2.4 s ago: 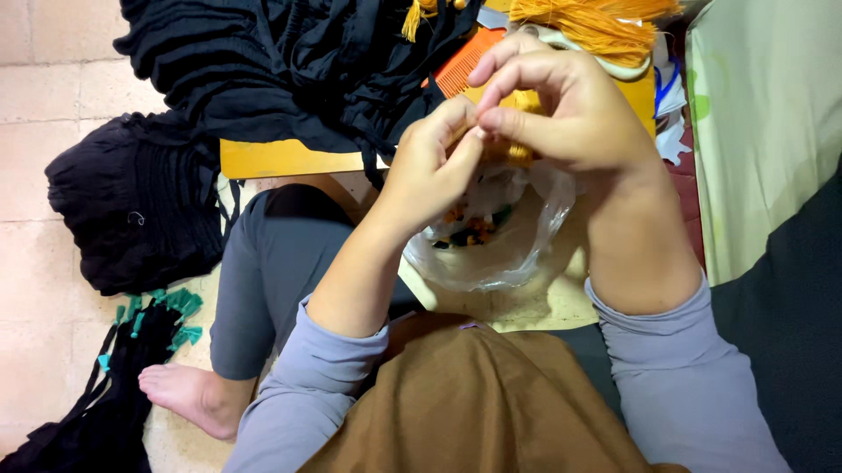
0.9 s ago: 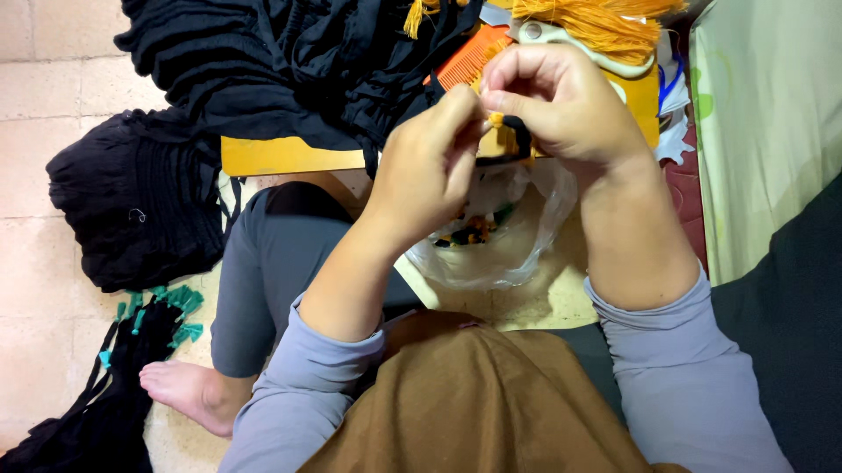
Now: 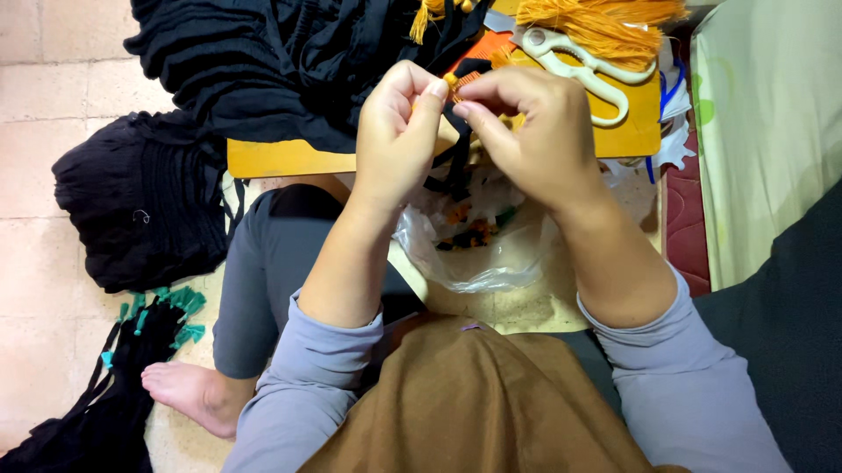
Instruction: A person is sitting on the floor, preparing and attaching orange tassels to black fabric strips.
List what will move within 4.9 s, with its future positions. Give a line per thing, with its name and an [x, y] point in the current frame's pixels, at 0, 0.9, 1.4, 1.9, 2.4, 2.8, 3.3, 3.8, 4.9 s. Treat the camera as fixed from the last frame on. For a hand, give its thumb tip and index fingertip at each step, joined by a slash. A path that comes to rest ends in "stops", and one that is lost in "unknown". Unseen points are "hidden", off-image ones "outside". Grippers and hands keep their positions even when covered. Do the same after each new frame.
black fabric strap: [457, 131] [507, 117] [457, 133] [459, 159] [480, 129] [459, 133] [463, 138] [466, 144] [462, 153]
small orange tassel: [447, 83] [453, 100] [433, 91] [478, 107] [447, 86] [449, 75] [456, 92] [462, 84] [473, 107]
left hand: [440, 82]/[438, 108] [460, 94]/[457, 111] [437, 83]/[441, 99] [462, 118]/[462, 120] [449, 82]/[449, 103] [440, 76]/[440, 97] [431, 87]/[456, 92] [450, 78]/[446, 96] [464, 101]/[462, 106]
right hand: [458, 106]/[460, 99] [498, 77]/[480, 63] [457, 111]/[461, 100] [487, 88]/[481, 89] [535, 31]/[522, 21] [455, 93]/[462, 87] [481, 76]/[477, 78] [479, 75]/[477, 78] [485, 86]/[484, 67]

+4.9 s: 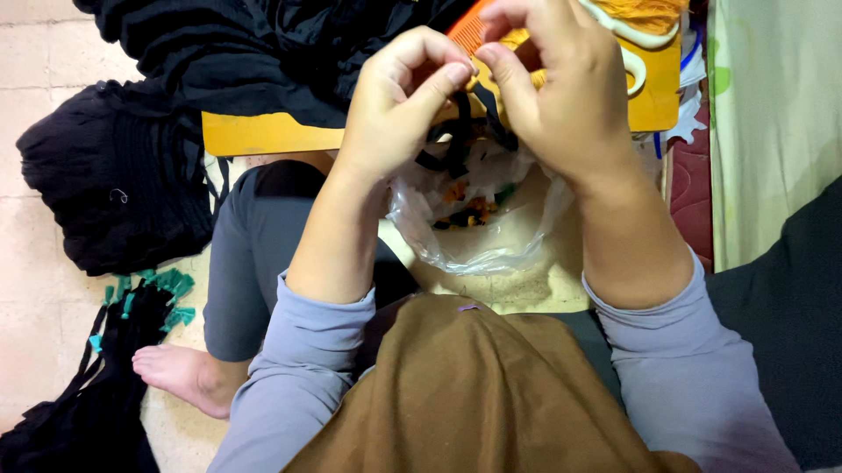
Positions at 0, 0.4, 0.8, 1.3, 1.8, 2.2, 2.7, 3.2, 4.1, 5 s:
black fabric strap: [463, 125] [466, 125] [455, 144] [452, 121] [460, 122] [458, 120] [452, 126] [449, 125] [451, 130] [453, 142]
small orange tassel: [476, 72] [468, 71] [460, 70] [451, 69] [459, 67] [465, 65] [461, 64] [435, 27] hidden [451, 89]
left hand: [466, 66]/[463, 72] [470, 61]/[459, 70] [457, 72]/[450, 85] [445, 48]/[449, 49] [464, 62]/[466, 70] [445, 50]/[444, 64] [443, 44]/[444, 56] [446, 58]/[448, 51] [459, 67]/[457, 75] [451, 68]/[444, 76]
right hand: [490, 48]/[489, 25] [473, 58]/[485, 61] [475, 84]/[483, 81] [460, 56]/[447, 57] [489, 39]/[488, 39] [480, 43]/[475, 45] [488, 42]/[493, 61] [455, 73]/[460, 70] [460, 73]/[471, 66] [454, 67]/[467, 73]

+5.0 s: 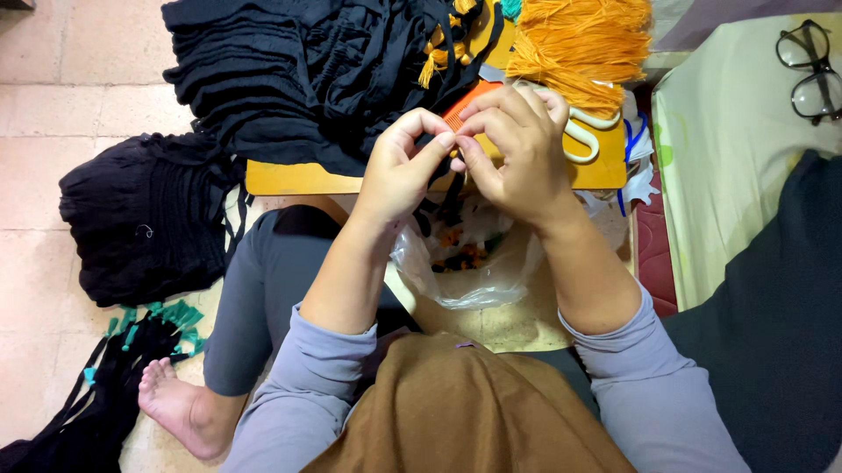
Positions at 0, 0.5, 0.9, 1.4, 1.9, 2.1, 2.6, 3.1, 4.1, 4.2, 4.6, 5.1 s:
black fabric strap: [454, 191] [445, 165] [457, 163] [459, 157] [462, 149] [468, 78] stops
small orange tassel: [454, 150] [454, 119] [463, 107] [454, 54] [439, 54] stops
bundle of orange threads: hidden hidden hidden [511, 144] [513, 135] [500, 92] [502, 94] [468, 96] [459, 97] [461, 102] [438, 103] [429, 103]
left hand: [454, 135]/[448, 140] [427, 116]/[427, 130] [442, 127]/[429, 108] [429, 85]/[429, 83] [421, 113]/[449, 94] [454, 106]/[473, 101] [482, 128]/[492, 144] [467, 112]/[480, 131] [463, 107]/[476, 124] [479, 113]/[485, 105] [463, 110]/[459, 116] [445, 104]/[445, 113]
right hand: [457, 134]/[467, 138] [472, 134]/[472, 121] [475, 118]/[472, 94] [533, 80]/[525, 93] [517, 116]/[526, 131] [508, 100]/[509, 111] [483, 104]/[483, 105] [506, 81]/[499, 68] [491, 108]/[493, 115] [491, 107]/[494, 114] [489, 111]/[493, 120] [491, 103]/[482, 110]

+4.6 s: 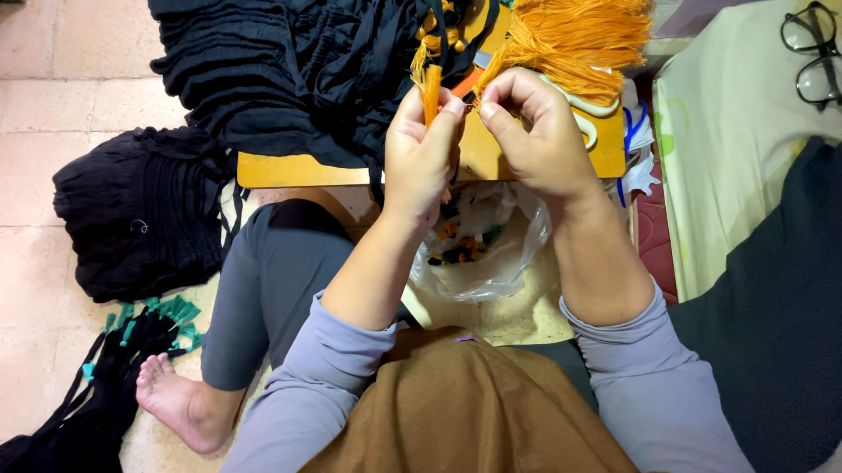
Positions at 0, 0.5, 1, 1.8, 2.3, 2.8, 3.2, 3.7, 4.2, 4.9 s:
bundle of orange threads: [430, 95] [420, 95] [432, 103] [410, 102] [444, 108] [456, 110] [438, 101] [425, 97] [433, 106] [455, 161]
left hand: [455, 101]/[452, 108] [437, 96]/[438, 105] [449, 109]/[449, 114] [432, 107]/[425, 119] [459, 117]/[459, 127] [466, 131]/[474, 115] [440, 108]/[448, 122] [429, 105]/[429, 120] [436, 115]/[442, 130] [411, 99]/[502, 111]
right hand: [482, 102]/[487, 112] [484, 94]/[475, 101] [462, 112]/[466, 118] [503, 111]/[514, 120] [462, 108]/[466, 108] [464, 110]/[472, 113] [467, 110]/[475, 116] [455, 139]/[447, 93] [495, 126]/[494, 126] [451, 137]/[427, 106]

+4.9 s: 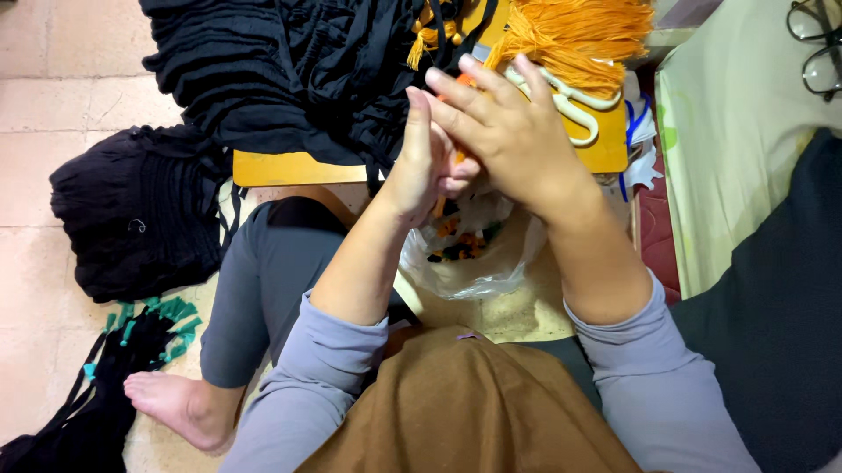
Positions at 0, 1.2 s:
bundle of orange threads: [455, 158] [475, 118]
left hand: [410, 94]/[503, 105] [454, 125]/[465, 153]
right hand: [451, 133]/[427, 101] [513, 109]/[495, 78]

